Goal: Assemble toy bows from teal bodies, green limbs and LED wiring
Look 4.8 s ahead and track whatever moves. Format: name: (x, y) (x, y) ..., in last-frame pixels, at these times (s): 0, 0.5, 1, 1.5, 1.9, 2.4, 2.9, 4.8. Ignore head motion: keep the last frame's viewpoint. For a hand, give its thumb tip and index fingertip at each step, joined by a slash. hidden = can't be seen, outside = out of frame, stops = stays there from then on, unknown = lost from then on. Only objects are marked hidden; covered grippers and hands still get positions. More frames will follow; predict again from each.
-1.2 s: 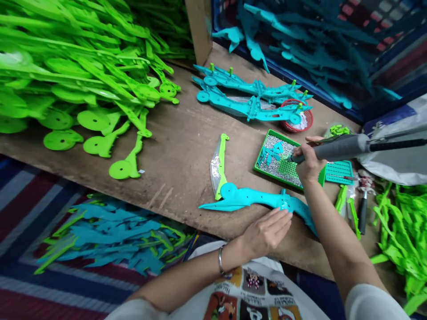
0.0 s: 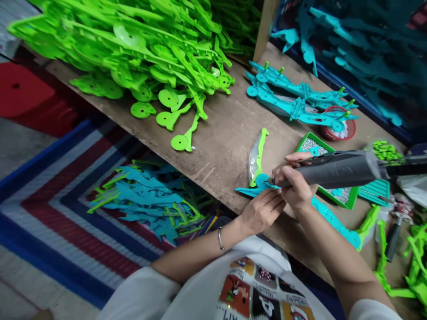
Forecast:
grey electric screwdriver: (334, 171) (321, 175) (346, 179) outside (401, 214) (398, 197) stops
teal toy bow with green limbs: (308, 202) (308, 200) (304, 206) (313, 211) (312, 211) (316, 211) (304, 226) hidden
black-handled hammer with wrapped head: (398, 227) (398, 227) (398, 227) (398, 227) (398, 227) (398, 227) (398, 227) outside
left hand: (280, 208)/(286, 204) (279, 208)/(285, 205) (279, 207)/(289, 203) (253, 201)/(247, 185) (248, 196)/(248, 189) (294, 208)/(315, 196) (285, 218)/(309, 211) unknown
right hand: (285, 167)/(288, 163) (271, 173)/(277, 170) (293, 173)/(296, 164) (380, 205)/(392, 204) (357, 206)/(370, 199) (391, 221)/(392, 211) (390, 226)/(404, 226) outside

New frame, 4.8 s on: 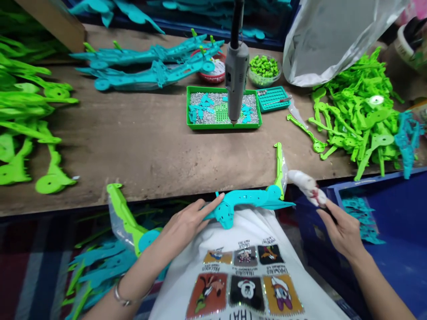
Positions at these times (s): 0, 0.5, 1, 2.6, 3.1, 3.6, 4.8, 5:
teal toy bow with green limbs: hidden hidden (235, 211) (196, 175) (194, 164) (188, 163) (204, 160) (205, 157)
black-handled hammer with wrapped head: (317, 197) (310, 174) (260, 157) (308, 120) (306, 129) stops
right hand: (320, 213)/(318, 196) (316, 190)/(316, 173) (272, 177)/(265, 159) (302, 139)/(308, 128) (261, 144)/(264, 144) (262, 146)/(260, 146) (251, 152)/(257, 127) (185, 176)/(166, 159)

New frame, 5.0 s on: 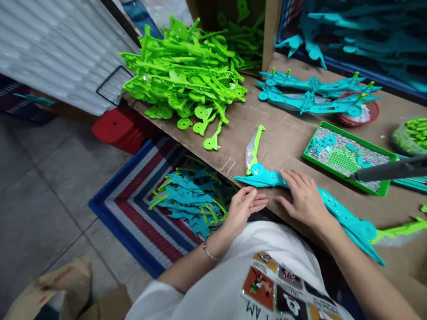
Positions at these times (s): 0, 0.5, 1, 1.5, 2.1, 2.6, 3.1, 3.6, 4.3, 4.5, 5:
teal toy bow with green limbs: (310, 193) (306, 197) (307, 204) (314, 194) (311, 196) (315, 194) stops
left hand: (257, 190)/(256, 193) (263, 180)/(268, 181) (266, 181)/(268, 183) (252, 174)/(267, 196) (285, 184)/(294, 177) (291, 184)/(298, 176) (292, 185)/(299, 176) stops
right hand: (282, 195)/(280, 173) (268, 172)/(266, 159) (243, 164)/(245, 164) (351, 199)/(340, 196) (383, 121)/(374, 120) (361, 112)/(368, 109) (374, 104)/(375, 106) (380, 196)/(377, 200) (363, 209)/(356, 203) (360, 209)/(352, 205) (353, 207)/(346, 203)

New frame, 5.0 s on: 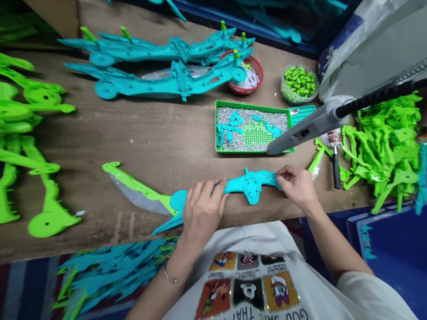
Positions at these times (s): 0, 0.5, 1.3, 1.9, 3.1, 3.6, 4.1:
teal toy bow with green limbs: (252, 186) (252, 186) (251, 186) (256, 175) (248, 183) (249, 187) (251, 195)
left hand: (226, 194)/(226, 181) (226, 194)/(226, 182) (225, 193)/(226, 181) (223, 184)/(222, 172) (201, 191)/(187, 178) (191, 190)/(179, 185) (259, 207)/(253, 181)
right hand: (280, 179)/(275, 178) (280, 177)/(275, 177) (282, 179)/(280, 179) (312, 181)/(309, 174) (303, 198)/(310, 198) (318, 195)/(334, 175) (284, 197)/(281, 182)

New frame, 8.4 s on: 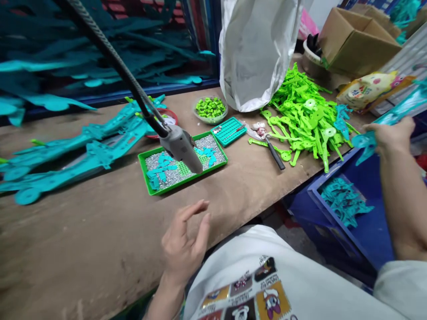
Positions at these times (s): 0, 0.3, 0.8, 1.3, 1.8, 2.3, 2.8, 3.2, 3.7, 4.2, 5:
teal bow body half with LED wires: (400, 114) (334, 137) (229, 207) (209, 203) (204, 202) stops
small dark battery: hidden hidden hidden hidden hidden hidden (223, 131) (227, 179) (226, 184) (223, 183) hidden
right hand: (365, 120)/(389, 120) (268, 178)/(283, 170) (184, 276)/(184, 263) (217, 269)/(208, 255) (233, 127)/(226, 126) (223, 131)/(219, 131) (225, 136)/(221, 135) (229, 181)/(226, 181) (228, 186)/(224, 182) (215, 133)/(215, 128) (227, 182)/(225, 183)

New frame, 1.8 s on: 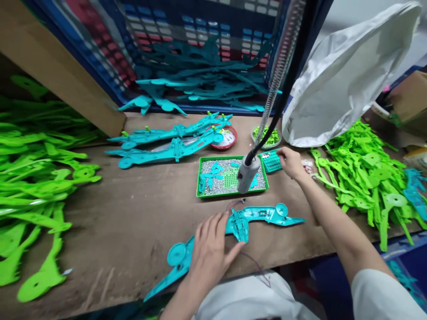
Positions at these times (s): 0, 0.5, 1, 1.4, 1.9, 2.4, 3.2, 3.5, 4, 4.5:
teal bow body half with LED wires: (239, 222) (238, 221) (239, 222) (240, 222) (240, 222) (238, 221) (239, 222) (238, 222) (238, 224) (229, 227)
small dark battery: hidden hidden (274, 159) (266, 208) (264, 212) (262, 210) hidden hidden hidden hidden
small dark battery: hidden hidden hidden hidden hidden hidden (263, 210) (266, 214) (261, 216) (255, 217)
left hand: (238, 238)/(229, 213) (241, 233)/(228, 209) (244, 233)/(224, 205) (245, 235)/(228, 208) (244, 232)/(228, 206) (242, 232)/(227, 207) (244, 235)/(226, 206) (244, 234)/(225, 206) (241, 237)/(226, 211) (234, 234)/(216, 204)
right hand: (283, 156)/(277, 153) (271, 156)/(266, 155) (274, 163)/(270, 161) (267, 210)/(264, 209) (265, 215)/(260, 208) (264, 157)/(265, 151) (264, 210)/(261, 209) (263, 210)/(260, 210) (261, 217)/(254, 211) (258, 209)/(253, 204)

